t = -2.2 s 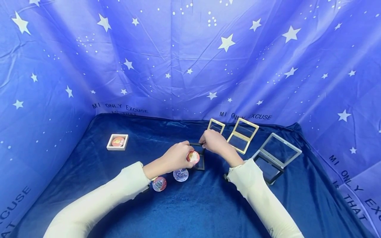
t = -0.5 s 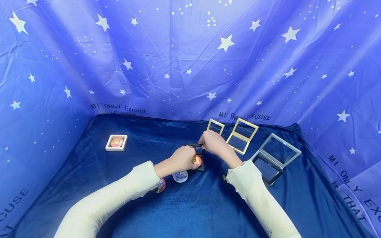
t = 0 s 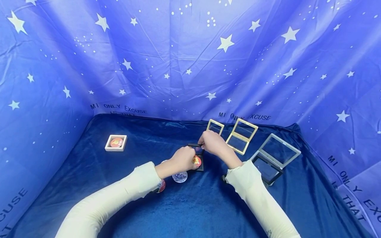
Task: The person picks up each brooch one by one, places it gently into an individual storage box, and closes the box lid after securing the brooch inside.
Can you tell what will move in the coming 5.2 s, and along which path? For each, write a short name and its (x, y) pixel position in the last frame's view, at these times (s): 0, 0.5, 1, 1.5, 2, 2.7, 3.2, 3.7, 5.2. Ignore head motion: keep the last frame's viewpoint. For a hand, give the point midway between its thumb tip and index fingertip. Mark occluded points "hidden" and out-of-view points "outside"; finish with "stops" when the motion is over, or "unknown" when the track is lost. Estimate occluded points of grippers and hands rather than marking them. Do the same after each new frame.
left hand: (200, 166) (200, 166) (200, 164) (200, 145) (194, 143) (195, 146) (196, 148) (194, 146) (196, 154)
right hand: (206, 146) (205, 146) (206, 146) (206, 146) (207, 146) (206, 148) (206, 148) (204, 147) (203, 154)

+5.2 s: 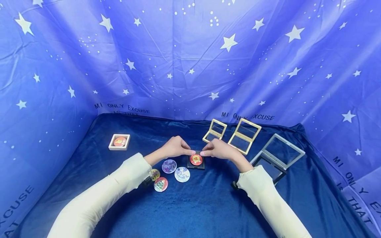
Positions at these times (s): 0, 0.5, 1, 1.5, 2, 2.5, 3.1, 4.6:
left hand: (198, 154) (197, 156) (197, 160) (197, 162) (197, 163) (197, 165) (196, 166) (197, 162)
right hand: (206, 154) (206, 156) (206, 160) (205, 163) (205, 164) (205, 164) stops

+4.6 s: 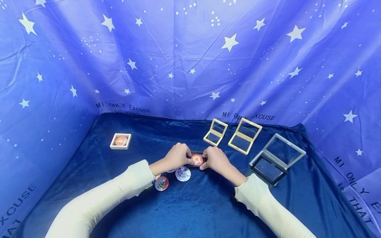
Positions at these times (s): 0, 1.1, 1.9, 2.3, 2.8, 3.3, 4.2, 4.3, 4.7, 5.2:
red and gold round brooch: (197, 160) (197, 160) (197, 160) (196, 158) (181, 142) (158, 134) (148, 138) (148, 139) (145, 139) (144, 139)
small black display box: (197, 160) (197, 160) (197, 161) (195, 158) (181, 142) (158, 134) (148, 138) (148, 139) (145, 139) (144, 139)
small yellow display box: (215, 133) (215, 133) (215, 133) (215, 133) (215, 133) (216, 133) (202, 145) (201, 146) (200, 153) (199, 155)
left hand: (198, 161) (193, 162) (193, 161) (192, 159) (178, 143) (155, 135) (144, 140) (144, 140) (142, 141) (140, 142)
right hand: (207, 166) (215, 142) (231, 121) (231, 125) (231, 127) (231, 126) (216, 135) (215, 137) (212, 144) (212, 146)

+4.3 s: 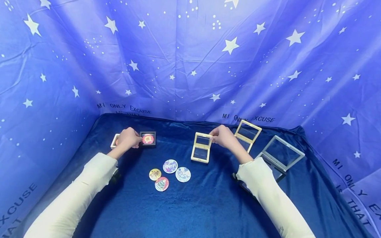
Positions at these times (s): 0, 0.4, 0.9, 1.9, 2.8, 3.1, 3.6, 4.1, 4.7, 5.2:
small yellow display box: (202, 147) (200, 154) stops
left hand: (144, 141) (142, 141) (141, 143) (139, 141) (139, 141) (139, 141) (144, 138) (159, 144) (165, 164) (161, 176)
right hand: (215, 138) (212, 145) stops

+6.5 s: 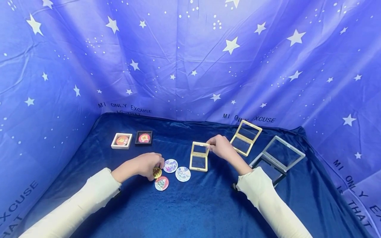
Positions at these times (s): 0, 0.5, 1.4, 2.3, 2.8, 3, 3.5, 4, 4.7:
yellow round brooch: (157, 173) (156, 171) (168, 158) (187, 152) (197, 156) (198, 156) (200, 159) stops
left hand: (161, 176) (161, 174) (173, 160) (194, 156) (204, 159) (205, 159) (205, 162) (205, 165) (205, 166)

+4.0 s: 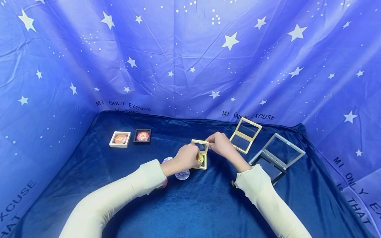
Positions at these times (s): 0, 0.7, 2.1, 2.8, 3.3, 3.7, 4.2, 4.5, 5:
left hand: (204, 163) (204, 164) (196, 139) (198, 143) stops

